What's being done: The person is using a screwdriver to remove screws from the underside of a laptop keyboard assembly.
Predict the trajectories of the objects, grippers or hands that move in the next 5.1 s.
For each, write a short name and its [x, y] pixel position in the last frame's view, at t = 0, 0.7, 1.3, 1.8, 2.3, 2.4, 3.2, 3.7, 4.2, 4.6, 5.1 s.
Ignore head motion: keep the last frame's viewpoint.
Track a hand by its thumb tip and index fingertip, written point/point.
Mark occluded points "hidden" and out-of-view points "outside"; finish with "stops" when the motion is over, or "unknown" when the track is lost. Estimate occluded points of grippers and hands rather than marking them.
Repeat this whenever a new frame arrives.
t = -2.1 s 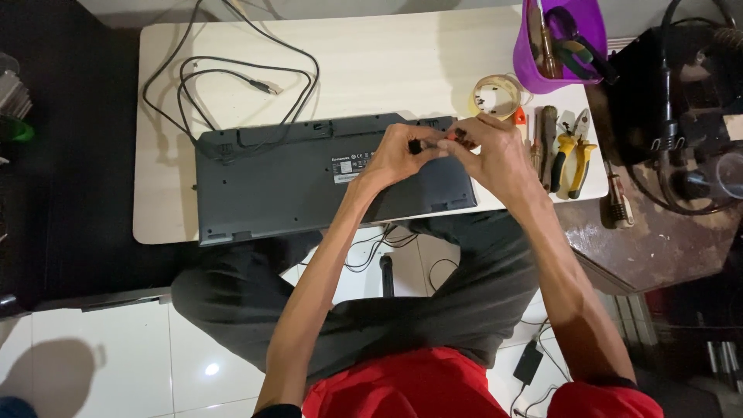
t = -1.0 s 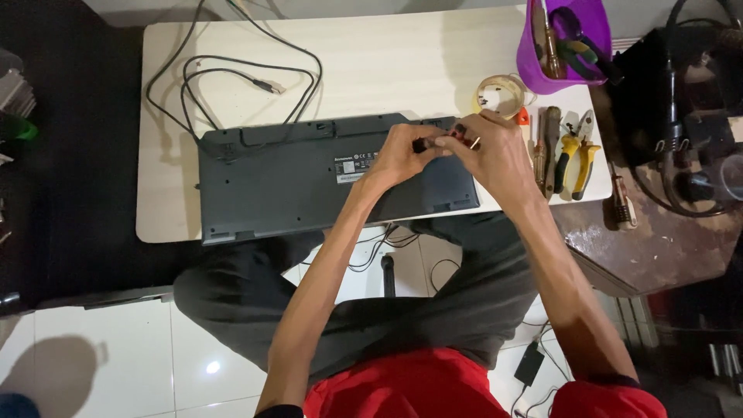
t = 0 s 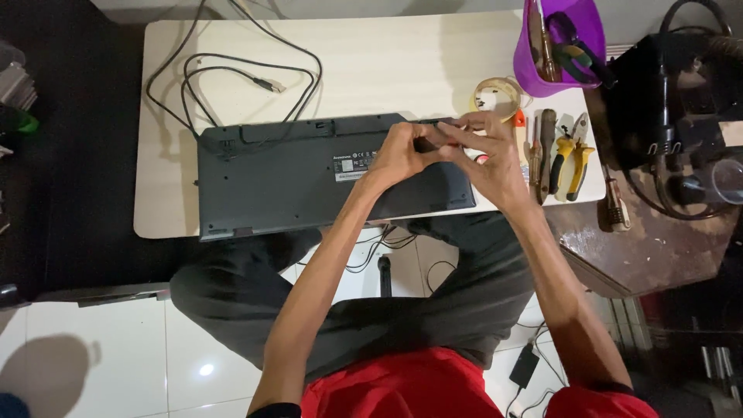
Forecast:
left hand: [456, 149]/[452, 136] [453, 155]/[454, 134] [455, 147]/[455, 138] [453, 147]/[452, 141] [450, 148]/[445, 140] [448, 150]/[442, 142] [448, 140]/[445, 134] [457, 151]/[455, 134] [443, 146]/[450, 133] [428, 141]/[436, 136] [433, 155]/[440, 146]
right hand: [445, 148]/[444, 124] [446, 140]/[440, 122] [451, 133]/[442, 112] [453, 133]/[441, 116] [444, 141]/[438, 120] [444, 144]/[442, 128] [439, 144]/[439, 126] [449, 136]/[445, 117] [457, 133]/[449, 112] [453, 142]/[450, 113] [460, 138]/[460, 107]

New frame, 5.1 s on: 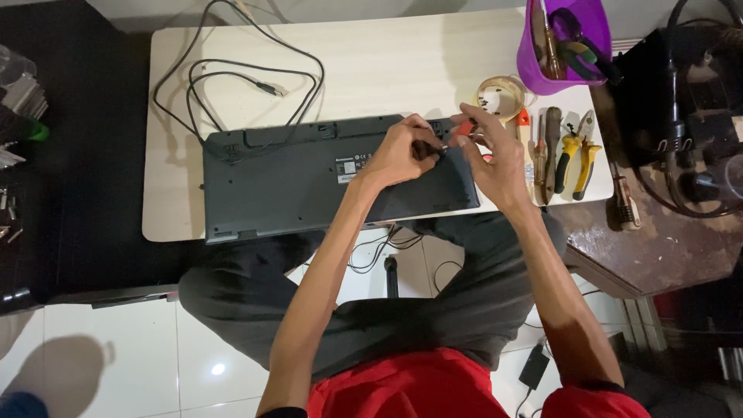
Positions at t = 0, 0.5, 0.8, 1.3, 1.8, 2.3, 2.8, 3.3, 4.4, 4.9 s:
small red-handled screwdriver: [462, 130] [511, 135] [564, 149] [536, 132] [468, 109] [462, 111] [457, 111] [464, 110] [463, 107] [453, 115]
left hand: [435, 155]/[442, 146] [453, 140]/[452, 139] [498, 107]/[497, 103] [430, 90]/[439, 83] [431, 125]/[445, 116] [432, 122]/[445, 115] [442, 125]/[453, 118] [452, 123]/[460, 108] [455, 125]/[458, 111] [448, 126]/[449, 114]
right hand: [461, 138]/[461, 107] [509, 135]/[527, 115] [571, 146]/[588, 132] [534, 134]/[555, 114] [457, 113]/[468, 94] [450, 119]/[458, 101] [452, 120]/[454, 99] [452, 116]/[462, 98] [449, 105]/[457, 97] [449, 117]/[436, 100]

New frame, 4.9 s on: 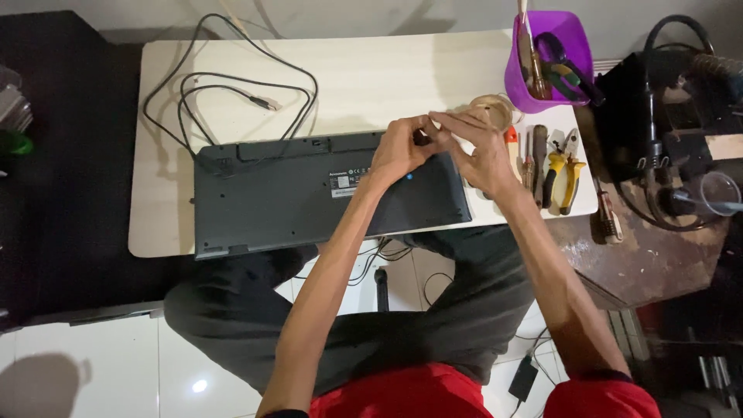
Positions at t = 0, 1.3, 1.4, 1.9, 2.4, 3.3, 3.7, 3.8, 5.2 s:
left hand: [439, 140]/[440, 129] [453, 140]/[449, 132] stops
right hand: [441, 133]/[429, 116] [448, 129]/[442, 106] [446, 130]/[442, 113] [443, 133]/[442, 116] [441, 134]/[441, 117] [443, 128]/[439, 115] [446, 126]/[443, 108] [449, 123]/[443, 100] [447, 128]/[448, 105]

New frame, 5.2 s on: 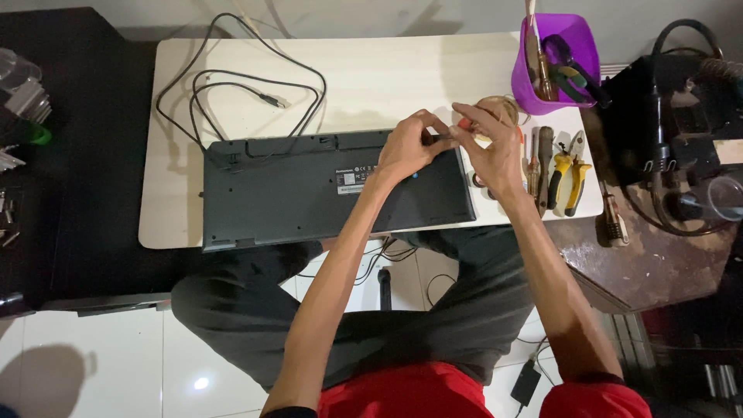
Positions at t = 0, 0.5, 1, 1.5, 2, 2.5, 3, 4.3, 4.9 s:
small red-handled screwdriver: [462, 125] [462, 124] [470, 121] [529, 109] [546, 139] [475, 134] [434, 125] [472, 143] [494, 185]
left hand: [454, 142]/[451, 130] [435, 129]/[444, 120] [443, 148]/[447, 134] [460, 127]/[464, 125] [459, 111]/[463, 108] [376, 132]/[383, 122] [365, 131]/[372, 116] [372, 131]/[380, 126] [418, 176]/[418, 168]
right hand: [453, 128]/[454, 105] [458, 127]/[459, 101] [474, 122]/[480, 92] [536, 104]/[551, 80] [550, 137]/[572, 112] [473, 134]/[484, 115] [430, 123]/[435, 105] [484, 128]/[487, 125] [492, 179]/[502, 165]

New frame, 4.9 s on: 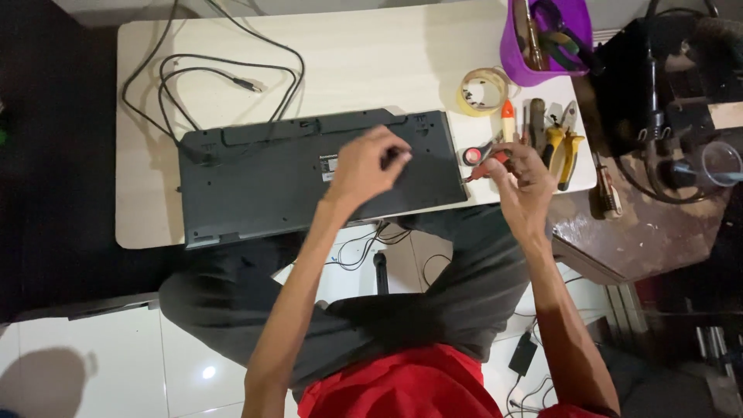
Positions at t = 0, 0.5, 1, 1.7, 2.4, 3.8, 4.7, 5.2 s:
small red-handled screwdriver: [486, 166] [473, 174] [476, 175] [477, 175] [473, 175] [475, 177] [463, 178] [460, 177]
left hand: [408, 160]/[407, 151] [450, 182]/[457, 173] [464, 193]/[469, 182] [464, 192]/[470, 182] [467, 191]/[464, 182] [473, 191]/[479, 175] [466, 188]/[463, 182] [467, 192]/[469, 184]
right hand: [485, 160]/[494, 144] [465, 170]/[477, 156] [458, 178]/[479, 170] [461, 176]/[479, 168] [455, 181]/[477, 173] [474, 173]/[477, 153] [459, 177]/[453, 157] [462, 181]/[459, 166]

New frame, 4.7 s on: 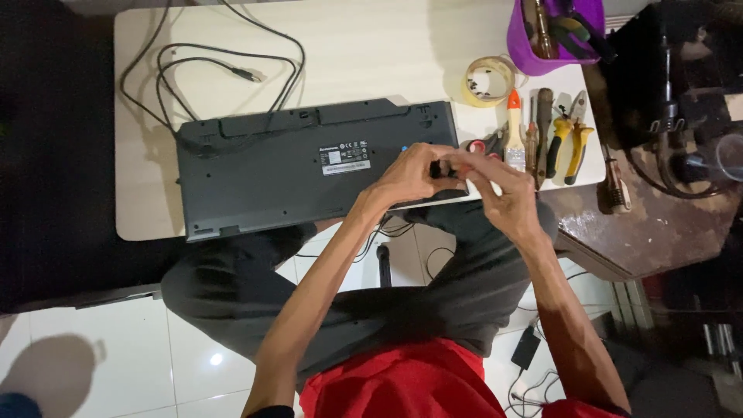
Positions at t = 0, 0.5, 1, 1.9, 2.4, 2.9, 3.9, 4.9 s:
right hand: [461, 170]/[455, 149] [464, 174]/[460, 158] [463, 171]/[460, 156] [470, 172]/[462, 147] [462, 171]/[462, 147] [454, 173]/[453, 152] [467, 176]/[467, 159] [469, 173]/[467, 148]

